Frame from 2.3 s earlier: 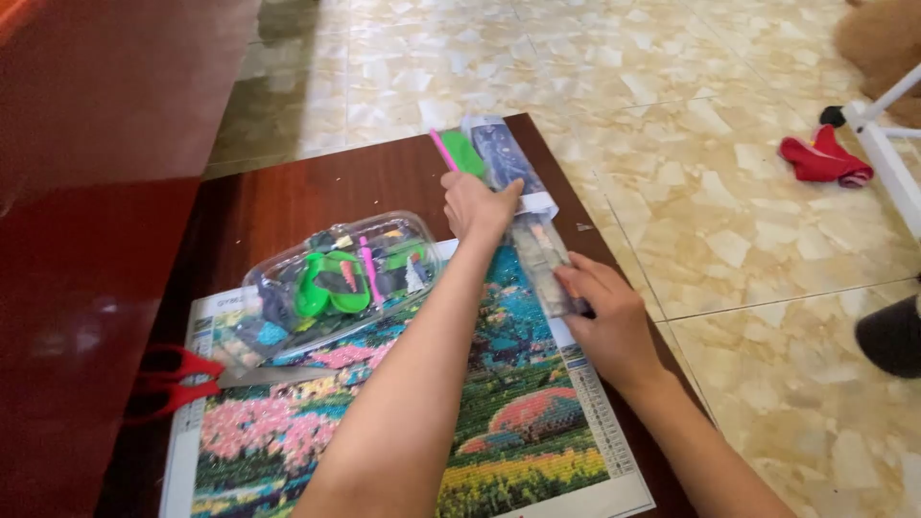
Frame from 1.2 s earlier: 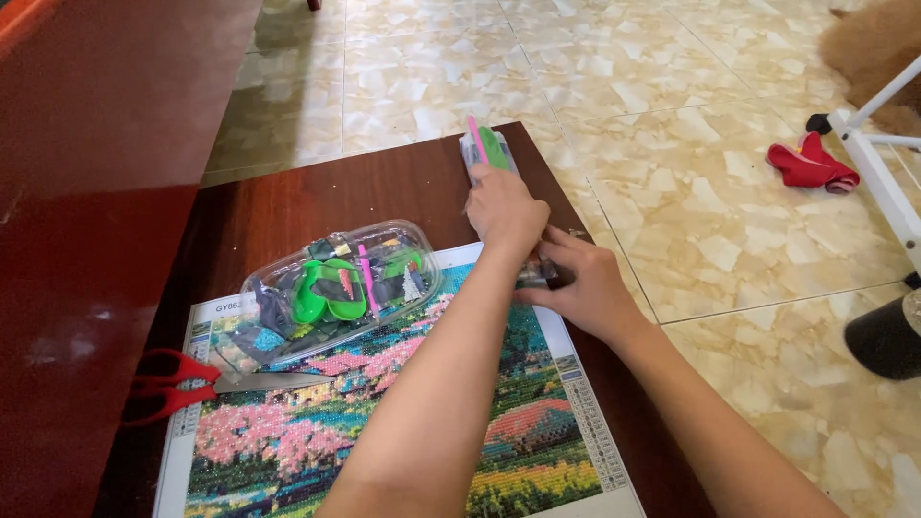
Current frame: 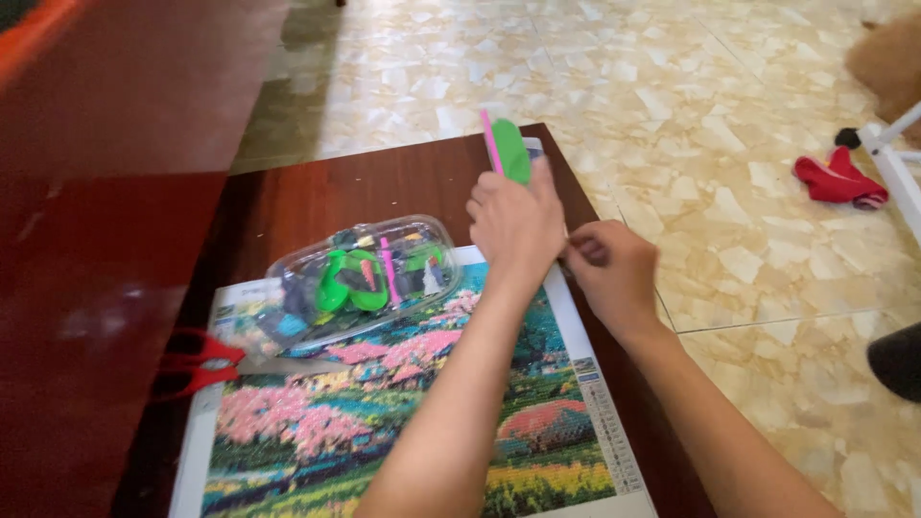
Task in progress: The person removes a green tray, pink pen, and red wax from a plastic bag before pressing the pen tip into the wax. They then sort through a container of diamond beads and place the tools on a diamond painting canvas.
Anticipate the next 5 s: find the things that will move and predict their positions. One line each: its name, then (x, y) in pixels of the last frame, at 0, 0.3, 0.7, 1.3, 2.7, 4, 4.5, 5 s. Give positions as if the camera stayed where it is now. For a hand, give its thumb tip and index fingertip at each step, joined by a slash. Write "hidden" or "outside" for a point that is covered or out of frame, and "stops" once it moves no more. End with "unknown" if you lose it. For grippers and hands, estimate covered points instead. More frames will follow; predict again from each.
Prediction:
clear tool bag with green tray and wax: (508, 150) (514, 224) (470, 377) (462, 381) (473, 417) (444, 472) (463, 459) (479, 446)
pink applicator pen: (491, 141) (486, 212) (439, 391) (429, 398) (445, 384) (414, 428) (441, 411) (458, 390)
left hand: (540, 161)/(503, 186) (488, 250)/(507, 268) (416, 412)/(455, 432) (422, 432)/(444, 428) (428, 447)/(418, 377) (438, 452)/(437, 400) (456, 415)/(466, 404) (463, 404)/(471, 399)
right hand: (565, 249)/(572, 244) (555, 255)/(540, 276) (490, 397)/(496, 419) (473, 432)/(482, 438) (538, 380)/(530, 356) (429, 435)/(433, 426) (484, 388)/(479, 390) (510, 356)/(520, 338)

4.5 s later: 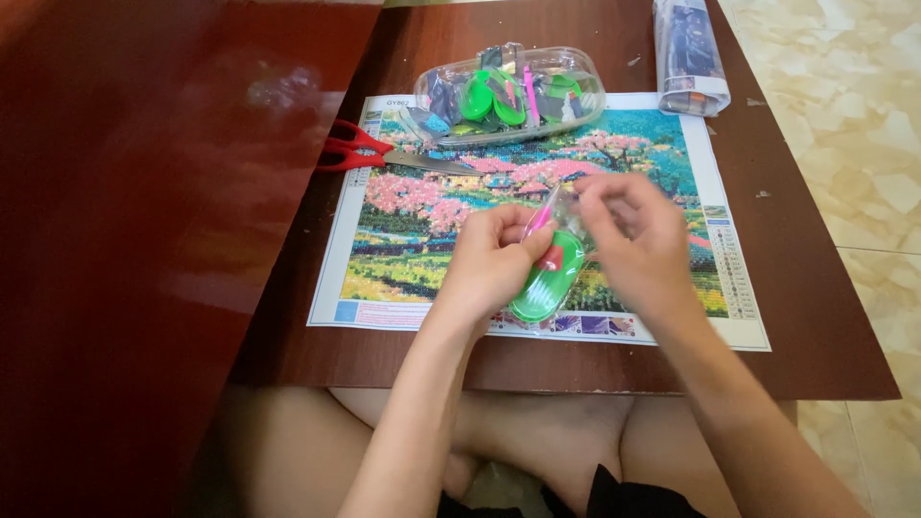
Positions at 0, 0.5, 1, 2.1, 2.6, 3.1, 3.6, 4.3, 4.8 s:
clear tool bag with green tray and wax: (550, 266) (564, 260) (561, 236) (580, 243) (610, 243) (596, 211) (601, 223) (609, 209) (607, 219)
pink applicator pen: (538, 223) (554, 210) hidden (609, 249) (597, 244) (585, 239) (616, 248) (596, 239) (599, 248)
left hand: (550, 231)/(556, 230) (562, 212)/(565, 218) (554, 178)/(549, 171) (561, 188)/(555, 188) (564, 198)/(569, 207) (539, 182)/(535, 201) (492, 224)/(499, 234) (522, 207)/(529, 181) (523, 247)/(524, 246)
right hand: (584, 199)/(578, 201) (608, 185)/(618, 176) (598, 188)/(611, 176) (595, 174)/(605, 148) (592, 186)/(572, 177) (604, 189)/(589, 190) (621, 192)/(604, 212) (631, 177)/(617, 181) (650, 174)/(625, 198)

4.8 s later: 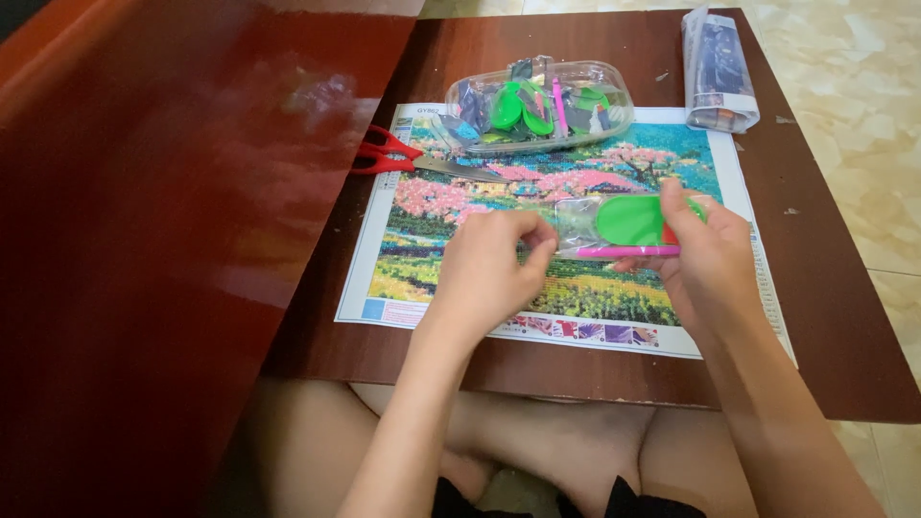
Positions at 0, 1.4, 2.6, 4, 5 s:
clear tool bag with green tray and wax: (630, 223) (616, 216) (667, 167) (637, 99) (637, 99)
pink applicator pen: (622, 252) (523, 256) (527, 196) (752, 196) (544, 100)
left hand: (545, 248)/(547, 248) (572, 202)/(563, 234) (575, 120)/(569, 165) (541, 145)/(540, 154) (492, 133)/(492, 80)
right hand: (675, 179)/(648, 202) (652, 191)/(641, 212) (683, 176)/(677, 186) (715, 166)/(697, 170) (521, 98)/(529, 75)

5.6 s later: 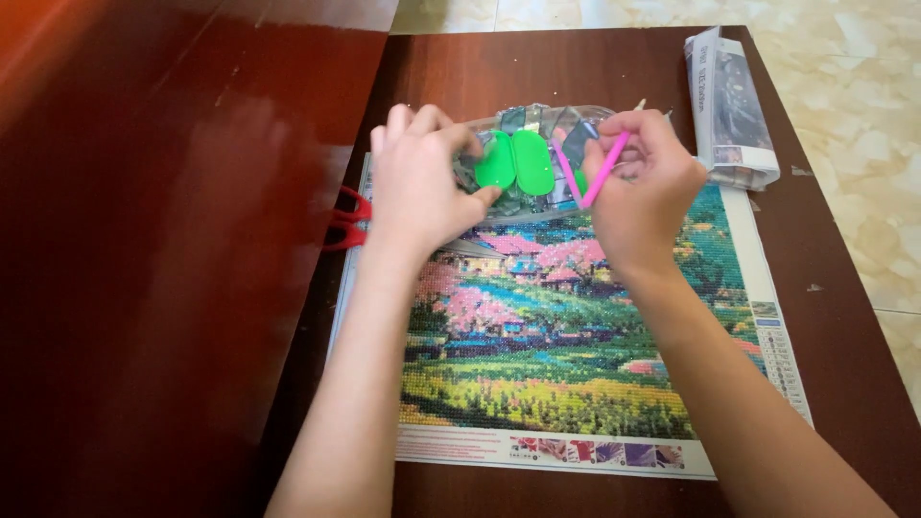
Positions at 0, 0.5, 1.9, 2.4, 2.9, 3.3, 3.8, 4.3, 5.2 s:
pink applicator pen: (607, 164) (641, 168) (587, 200) (624, 163) (600, 167) (590, 169) (603, 163) (642, 162) (658, 262)
green oval tray: (495, 161) (488, 141) (527, 209) (579, 146) (569, 152) (563, 154) (572, 127) (608, 118) (609, 300)
small packet of dark beads: (578, 141) (601, 143) hidden hidden hidden hidden hidden (619, 179) (619, 179)
left hand: (485, 191)/(473, 159) (484, 153)/(480, 161) (482, 244)/(512, 263) (582, 183)/(551, 151) (550, 133)/(553, 154) (543, 139)/(551, 152) (527, 162)/(525, 148) (509, 165)/(511, 155) (453, 255)/(429, 238)
right hand: (594, 146)/(602, 130) (618, 147)/(632, 133) (565, 185)/(579, 166) (596, 162)/(607, 151) (596, 166)/(589, 161) (597, 160)/(590, 158) (606, 147)/(600, 147) (613, 148)/(634, 137) (597, 271)/(627, 260)

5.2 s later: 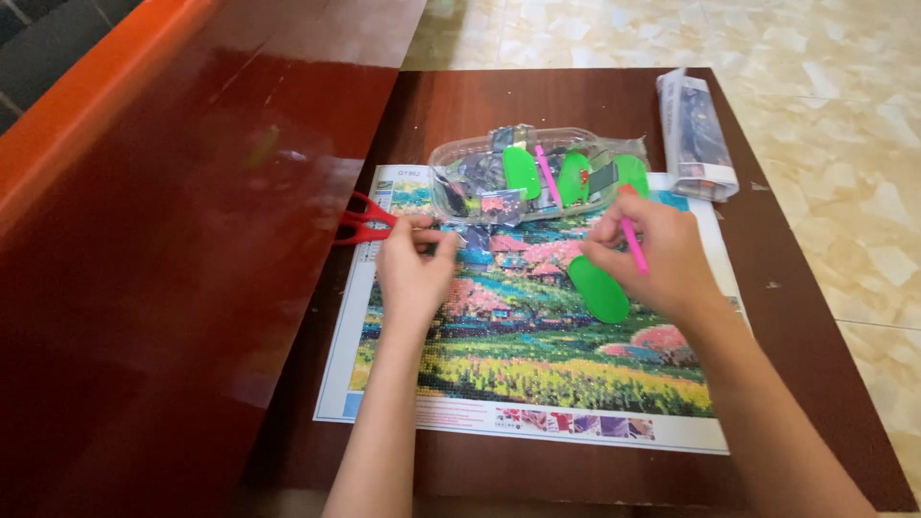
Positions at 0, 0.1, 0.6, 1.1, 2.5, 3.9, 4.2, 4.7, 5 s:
pink applicator pen: (632, 242) (612, 235) (560, 214) (537, 179) (491, 181) (635, 163) (625, 168) (576, 188) (576, 209)
green oval tray: (521, 173) (521, 173) (521, 173) (521, 173) hidden hidden (507, 143) hidden hidden
green tray with red beads: (574, 178) (574, 178) (574, 178) (574, 178) (574, 178) (565, 161) (530, 154) hidden hidden
small packet of blue beads: (472, 239) (472, 242) (440, 214) (419, 143) (420, 137) hidden hidden hidden hidden
small packet of black beads: hidden hidden hidden (502, 150) (464, 154) (610, 147) (605, 149) hidden hidden
left hand: (455, 241)/(435, 228) (464, 248)/(439, 228) (423, 213)/(420, 199) (423, 159)/(412, 168) (417, 153)/(410, 162) (535, 161)/(530, 154) (509, 165)/(487, 149) (532, 127)/(528, 120) (556, 157)/(553, 158)
right hand: (581, 252)/(606, 241) (566, 239)/(586, 229) (531, 200)/(533, 201) (516, 157)/(518, 165) (483, 153)/(490, 162) (621, 147)/(637, 146) (612, 149)/(627, 151) (565, 177)/(575, 171) (563, 190)/(578, 188)

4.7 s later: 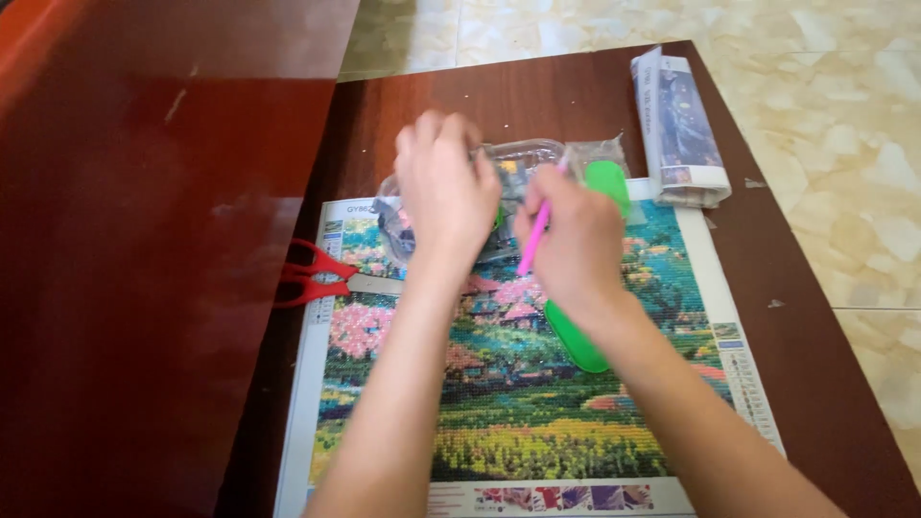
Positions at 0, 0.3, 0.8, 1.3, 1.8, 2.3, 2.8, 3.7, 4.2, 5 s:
pink applicator pen: (537, 230) (539, 255) (535, 257) (536, 258) (544, 256) (554, 250) (644, 341) (603, 413) (640, 424) (628, 414)
small red wax square: hidden hidden hidden hidden hidden (546, 137) (521, 289) (453, 354) (481, 359) (473, 369)
left hand: (480, 160)/(473, 153) (516, 179)/(514, 180) (542, 178)/(540, 182) (528, 183)/(531, 168) (531, 184)/(531, 175) (546, 152)/(541, 144) (501, 285)/(515, 288) (444, 337)/(466, 330) (470, 345)/(498, 348) (452, 355)/(486, 348)
right hand: (523, 216)/(532, 213) (523, 231)/(537, 233) (520, 233)/(532, 238) (524, 234)/(537, 242) (527, 232)/(542, 242) (540, 229)/(553, 233) (583, 296)/(548, 284) (523, 383)/(523, 363) (557, 380)/(537, 377) (568, 389)/(552, 377)

